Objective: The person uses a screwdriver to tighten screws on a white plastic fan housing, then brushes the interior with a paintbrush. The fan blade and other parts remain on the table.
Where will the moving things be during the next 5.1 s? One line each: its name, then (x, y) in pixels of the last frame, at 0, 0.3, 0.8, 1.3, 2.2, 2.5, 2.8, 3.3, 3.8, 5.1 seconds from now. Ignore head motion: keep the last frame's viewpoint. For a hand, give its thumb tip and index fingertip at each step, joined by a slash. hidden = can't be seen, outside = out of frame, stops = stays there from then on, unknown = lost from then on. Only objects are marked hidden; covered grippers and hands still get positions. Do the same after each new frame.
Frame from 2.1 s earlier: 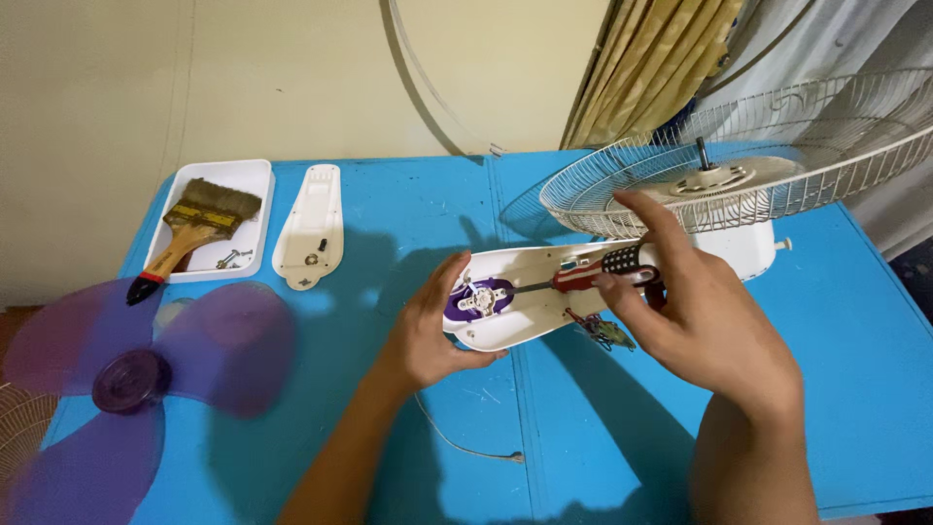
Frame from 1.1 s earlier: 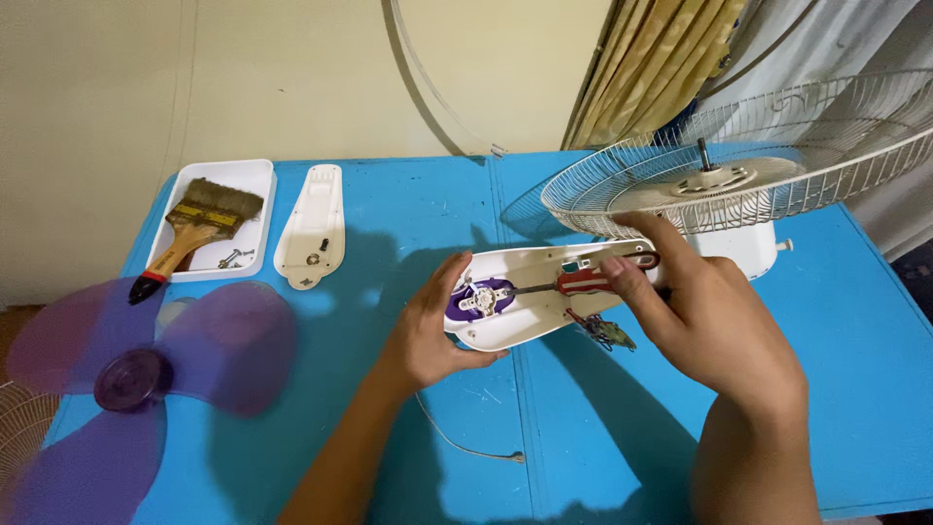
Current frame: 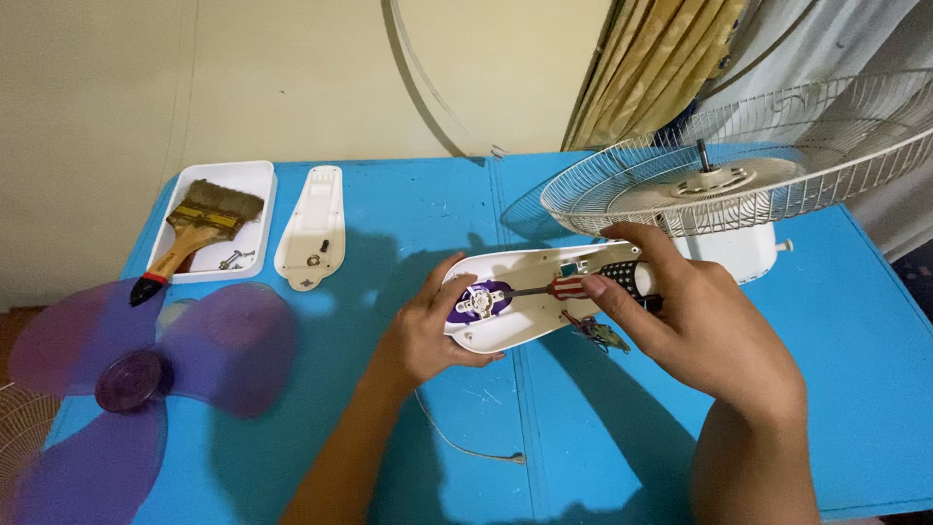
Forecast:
right hand: (585, 283)/(616, 227) (583, 285)/(608, 228) (580, 288)/(604, 232) (578, 288)/(602, 234) (573, 291)/(592, 239) (572, 290)/(589, 237) (585, 269)/(590, 230) (592, 270)/(617, 214) (588, 280)/(617, 204) (590, 276)/(627, 215)

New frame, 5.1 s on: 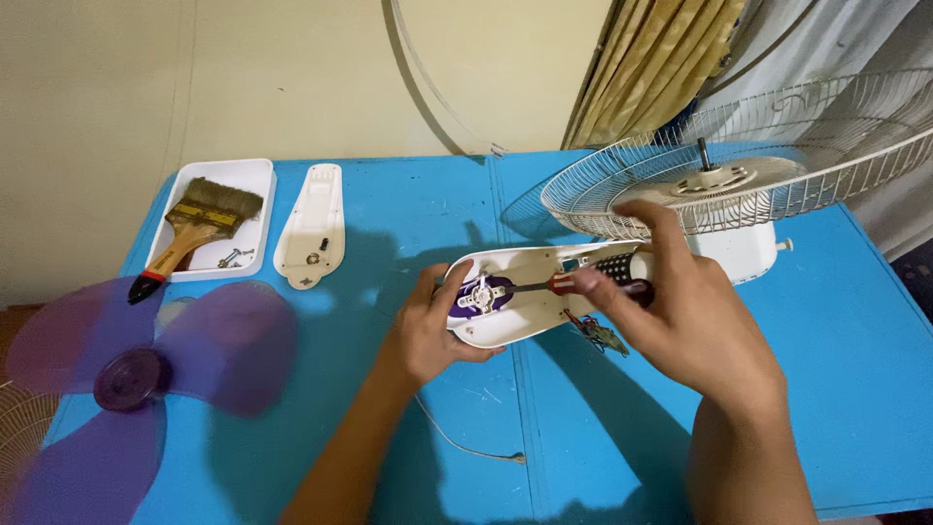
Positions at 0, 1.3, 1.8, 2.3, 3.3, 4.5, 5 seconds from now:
screwdriver with stars-and-stripes handle: (579, 279) (579, 282) (580, 282) (584, 281) (580, 281) (578, 281) (554, 268)
right hand: (590, 275)/(626, 214) (595, 281)/(617, 228) (598, 269)/(602, 250) (603, 264)/(611, 242) (600, 268)/(605, 244) (595, 274)/(606, 235) (566, 286)/(571, 214)

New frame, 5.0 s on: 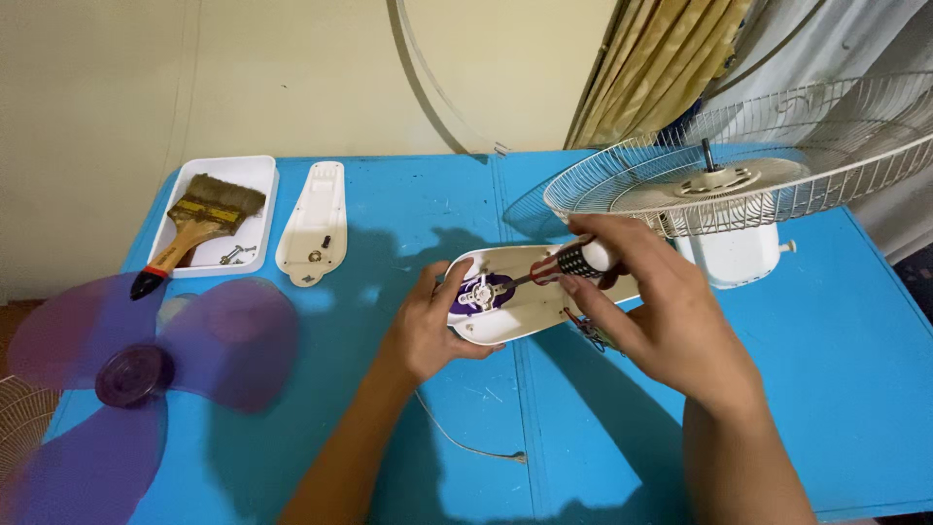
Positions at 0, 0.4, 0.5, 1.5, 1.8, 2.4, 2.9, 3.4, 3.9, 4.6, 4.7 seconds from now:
screwdriver with stars-and-stripes handle: (557, 267) (551, 266) (554, 265) (564, 259) (572, 263) (589, 267) (562, 273) (558, 276) stops
left hand: (500, 353)/(470, 260) (500, 353)/(470, 259) (499, 354)/(471, 260) (498, 354)/(471, 261) (500, 353)/(470, 261) (503, 349)/(470, 255) (509, 346)/(458, 246) (511, 345)/(460, 248) (510, 346)/(460, 250) (514, 349)/(464, 253) (520, 351)/(469, 255)
right hand: (569, 285)/(575, 213) (551, 272)/(571, 210) (557, 260)/(583, 210) (573, 247)/(597, 187) (584, 246)/(606, 176) (614, 236)/(624, 231) (583, 250)/(592, 244) (573, 261)/(587, 252) (570, 279)/(588, 239) (593, 305)/(611, 257) (581, 292)/(605, 240)

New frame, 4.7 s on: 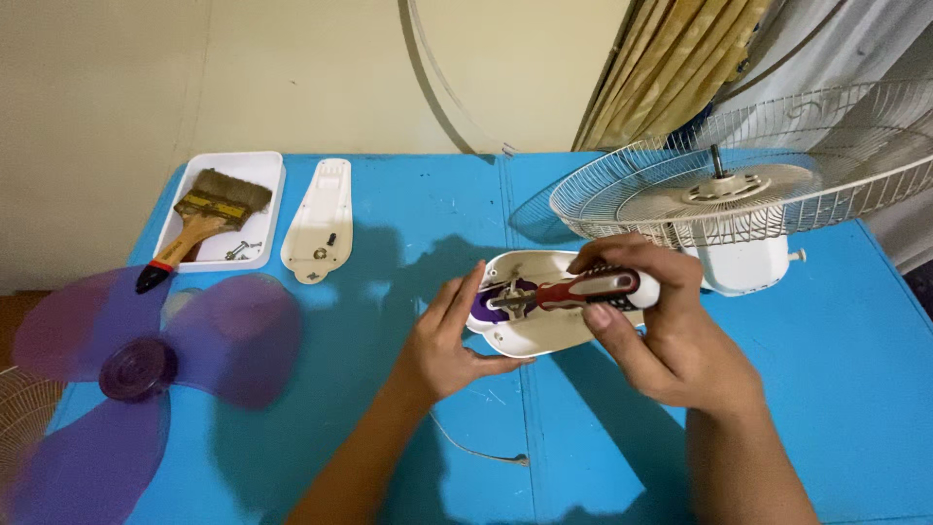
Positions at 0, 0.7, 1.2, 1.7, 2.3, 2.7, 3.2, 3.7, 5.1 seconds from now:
screwdriver with stars-and-stripes handle: (573, 292) (577, 295) (586, 300) (581, 290) (566, 295) (561, 293) (563, 285) (559, 273) (551, 286)
right hand: (596, 305)/(624, 253) (615, 309)/(613, 246) (619, 268)/(635, 265) (613, 317)/(616, 280) (601, 316)/(600, 270) (585, 309)/(583, 251) (598, 279)/(596, 206) (573, 278)/(575, 200) (586, 286)/(577, 227)

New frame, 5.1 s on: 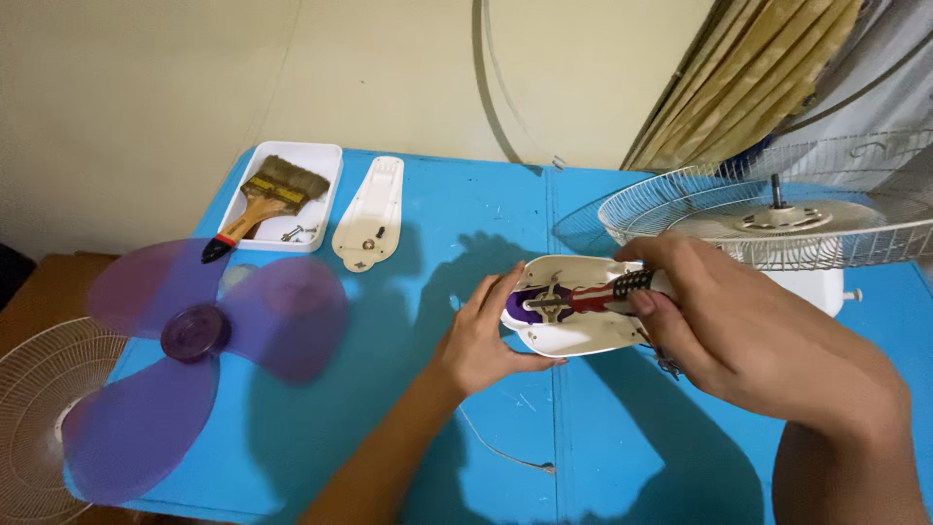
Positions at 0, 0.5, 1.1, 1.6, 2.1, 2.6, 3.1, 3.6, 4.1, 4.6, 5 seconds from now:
screwdriver with stars-and-stripes handle: (598, 296) (595, 304) (600, 292) (620, 293) (617, 293) (559, 276) (486, 304) (481, 304) (468, 280) (463, 281) (460, 285)
white plastic fan housing: (592, 315) (589, 318) (591, 314) (598, 313) (598, 312) (583, 304) (578, 294) stops
left hand: (561, 366)/(520, 262) (556, 367)/(515, 263) (559, 366)/(517, 260) (559, 368)/(518, 261) (556, 368)/(516, 261) (531, 348)/(495, 253) (513, 349)/(489, 268) (498, 322)/(492, 266) (467, 287)/(465, 255) (450, 291)/(435, 267) (448, 271)/(420, 283)
right hand: (635, 298)/(629, 240) (631, 335)/(605, 258) (620, 302)/(622, 207) (666, 282)/(692, 218) (655, 267)/(700, 224) (558, 296)/(583, 222) (481, 332)/(491, 285) (482, 323)/(485, 279) (596, 298)/(605, 257) (613, 283)/(607, 272) (616, 283)/(612, 272)

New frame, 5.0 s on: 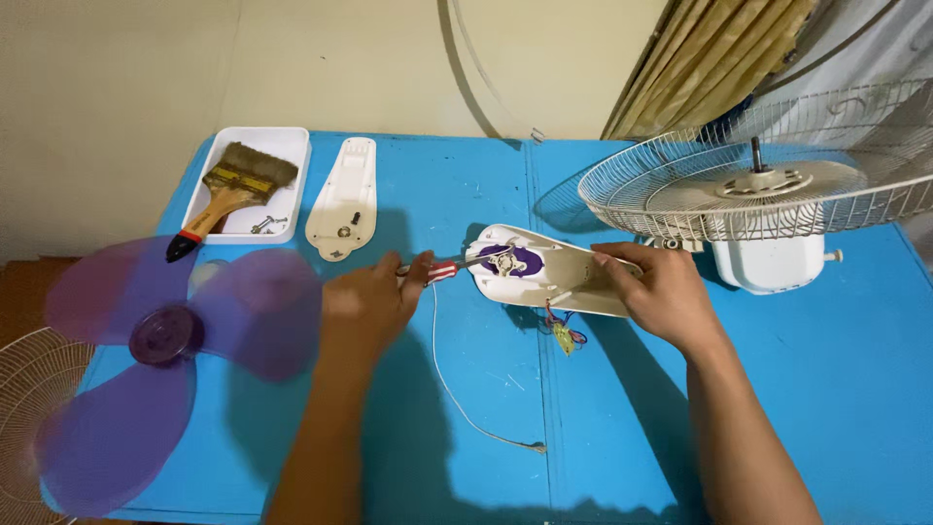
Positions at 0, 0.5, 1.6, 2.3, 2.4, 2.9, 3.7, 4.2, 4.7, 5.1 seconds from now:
left hand: (428, 257)/(400, 270) (430, 260)/(400, 260) (427, 270)/(416, 247) (431, 274)/(415, 258) (430, 273)/(415, 258) (435, 273)/(416, 253) (442, 264)/(419, 250) (438, 279)/(421, 260) (429, 281)/(406, 254) (444, 271)/(412, 267)
right hand: (601, 259)/(596, 248) (598, 258)/(595, 249) (600, 261)/(594, 248) (608, 273)/(629, 215) (610, 276)/(633, 214) (608, 276)/(633, 209) (612, 275)/(588, 243) (625, 273)/(603, 248) stops

